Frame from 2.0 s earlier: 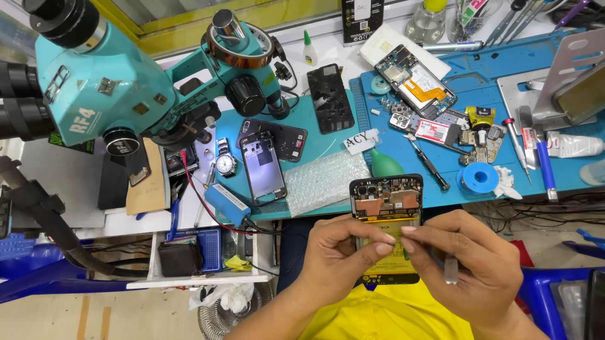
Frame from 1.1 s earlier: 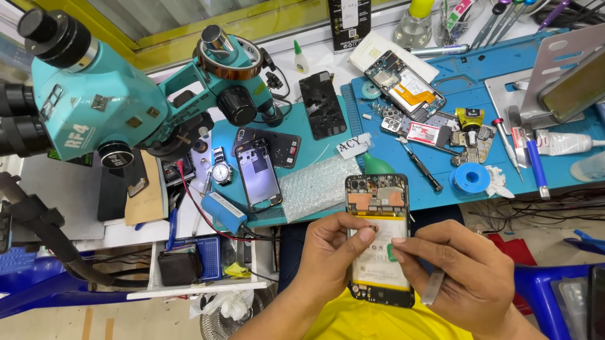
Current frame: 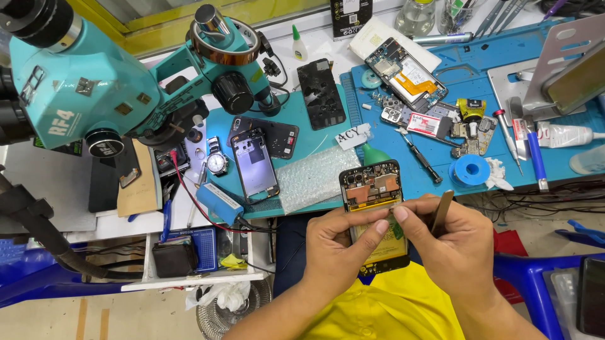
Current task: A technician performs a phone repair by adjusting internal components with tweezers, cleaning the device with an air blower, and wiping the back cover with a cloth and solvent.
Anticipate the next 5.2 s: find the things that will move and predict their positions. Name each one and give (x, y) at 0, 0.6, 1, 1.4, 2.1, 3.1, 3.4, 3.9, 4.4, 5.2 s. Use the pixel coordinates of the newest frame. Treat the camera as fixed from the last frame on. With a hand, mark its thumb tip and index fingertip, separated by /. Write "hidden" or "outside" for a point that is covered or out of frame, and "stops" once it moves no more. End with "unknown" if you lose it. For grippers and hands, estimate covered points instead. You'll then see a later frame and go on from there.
opened smartphone with exposed battery and green sticker: (376, 217) (378, 221) (377, 221) (377, 223) (377, 224) (389, 240) (390, 240) (390, 242) (389, 245) (390, 250)
metal tweezers: (441, 216) (415, 259) (406, 259) (414, 252) (421, 258) (438, 252) (426, 247) (420, 243) (425, 233) (434, 220)
left hand: (384, 223)/(385, 211) (377, 220)/(385, 215) (372, 219)/(382, 215) (379, 224)/(380, 221) (379, 227)/(381, 225) (380, 251)/(392, 252) stops
right hand: (400, 210)/(399, 211) (388, 229)/(395, 222) (387, 233)/(390, 219) (390, 227)/(394, 218) (390, 237)/(391, 222) (426, 218)/(428, 202) (434, 212)/(420, 198) (449, 210)/(414, 199) (437, 209)/(415, 199) (433, 211)/(419, 197)

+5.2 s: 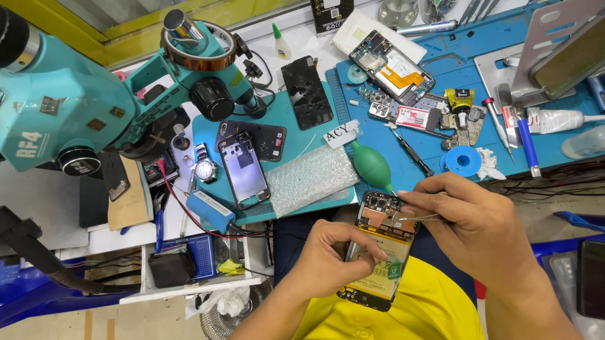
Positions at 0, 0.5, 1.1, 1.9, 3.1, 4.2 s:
opened smartphone with exposed battery and green sticker: (380, 250) (384, 244) (379, 240) stops
metal tweezers: (423, 218) (434, 212) (509, 186) (507, 218) (496, 210) (498, 216)
left hand: (374, 254)/(384, 257) (376, 255)/(390, 257) (374, 248)/(377, 251) (381, 243)/(377, 253) stops
right hand: (422, 208)/(406, 195) (405, 210)/(410, 204) (474, 183)/(454, 171) (482, 216)/(474, 199) (451, 197)/(461, 198) (457, 204)/(463, 203)

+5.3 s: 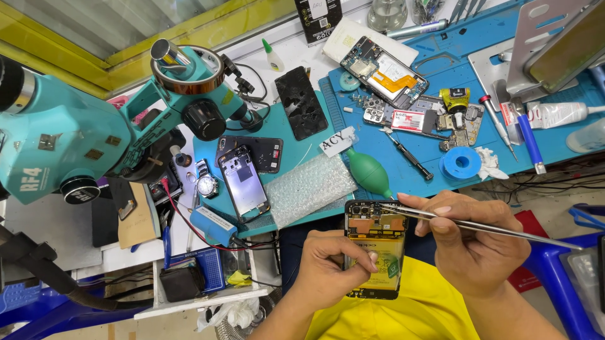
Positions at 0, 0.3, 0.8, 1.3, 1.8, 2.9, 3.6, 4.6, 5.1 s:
metal tweezers: (478, 227) (471, 226) (473, 242) (476, 244) (469, 247) (462, 243) (458, 234) (461, 236) (464, 234)
right hand: (443, 220)/(438, 214) (441, 221)/(437, 213) (443, 229)/(438, 217) (435, 229)/(435, 218) (429, 234)/(431, 218) (434, 231)/(437, 217) (435, 224)/(434, 215) stops

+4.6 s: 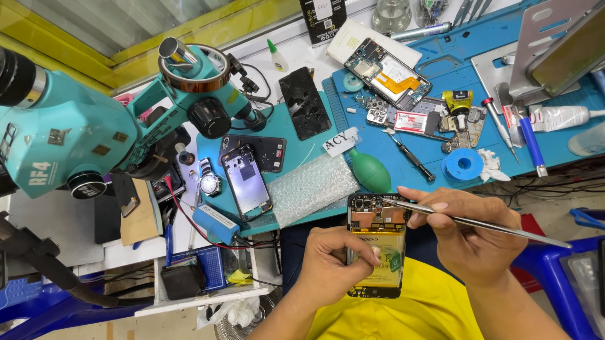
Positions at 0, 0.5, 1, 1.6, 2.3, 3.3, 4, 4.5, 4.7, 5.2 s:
opened smartphone with exposed battery and green sticker: (376, 246) (376, 245) (376, 245) (376, 246) (355, 227) (358, 233) (357, 239) (362, 248) (366, 249) (367, 251)
metal tweezers: (475, 223) (476, 222) (484, 215) (497, 219) (441, 145) (409, 158) stops
green rubber air blower: (371, 173) (371, 173) (371, 173) (371, 173) (371, 173) (371, 173) (480, 133) (460, 173) (470, 175) (460, 196)
left hand: (381, 250)/(378, 262) (381, 250)/(378, 261) (380, 250)/(375, 262) (380, 251)/(375, 264) (354, 218)/(315, 172) (361, 220)/(340, 181) (361, 228)/(338, 182) (365, 235)/(361, 210) (369, 236)/(363, 220) (370, 239)/(365, 231)
right hand: (436, 219)/(438, 210) (435, 219)/(437, 210) (438, 217)/(439, 209) (442, 224)/(445, 217) (442, 165)/(453, 150) (462, 157)/(464, 146) (505, 168)/(466, 104) (528, 109)/(466, 141) (553, 100)/(474, 143) (556, 104)/(449, 179)

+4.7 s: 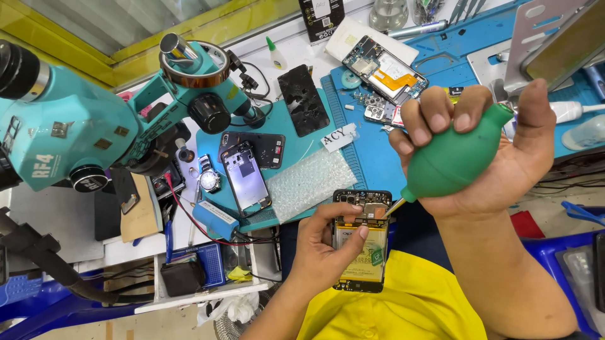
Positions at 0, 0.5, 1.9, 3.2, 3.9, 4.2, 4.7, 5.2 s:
opened smartphone with exposed battery and green sticker: (361, 241) (362, 242) (363, 243) (352, 235) (329, 224) (343, 224) (344, 222) (350, 213)
green rubber air blower: (454, 158) (452, 175) hidden (374, 195) (347, 153) stops
left hand: (364, 227)/(358, 212) (365, 231)/(360, 223) (367, 228)/(362, 220) (355, 224)/(325, 208) (331, 214)/(294, 198) (343, 215)/(311, 201) (343, 209)/(310, 197) (349, 204)/(316, 187)
right hand: (534, 89)/(460, 131) (532, 89)/(435, 163) (551, 132)/(402, 194) (360, 192)/(396, 169) (361, 162)/(365, 134) (347, 176)/(343, 136) (344, 176)/(340, 136) (353, 173)/(360, 134)

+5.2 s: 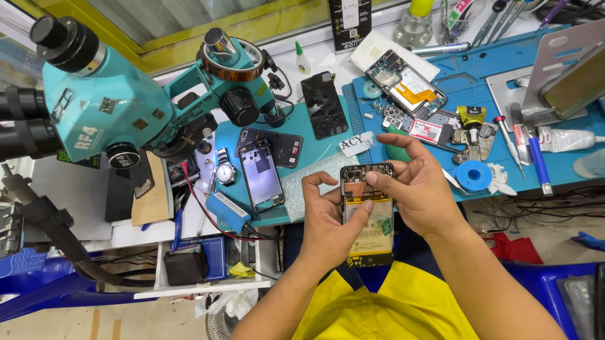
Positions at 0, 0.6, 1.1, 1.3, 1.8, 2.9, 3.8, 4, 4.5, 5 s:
opened smartphone with exposed battery and green sticker: (368, 215) (372, 215) (374, 211) (370, 209) (333, 197) (374, 193) (330, 173) (324, 174) (346, 181) (346, 188)
green rubber air blower: (398, 151) (398, 151) (398, 151) (398, 151) (398, 151) (404, 156) (406, 116) (373, 150) (379, 138) (379, 138)
left hand: (369, 206)/(337, 187) (375, 206)/(343, 176) (372, 203)/(336, 156) (368, 202)/(330, 151) (331, 187)/(309, 161) (374, 185)/(376, 173) (325, 164)/(324, 159) (326, 165)/(321, 158) (349, 176)/(341, 157) (351, 183)/(342, 163)
right hand: (373, 177)/(382, 141) (374, 170)/(385, 135) (361, 184)/(369, 139) (357, 187)/(368, 137) (416, 128)/(418, 131) (499, 105)/(389, 144) (425, 71)/(415, 106) (367, 158)/(376, 132) (353, 156)/(347, 152) (344, 166)/(347, 159)

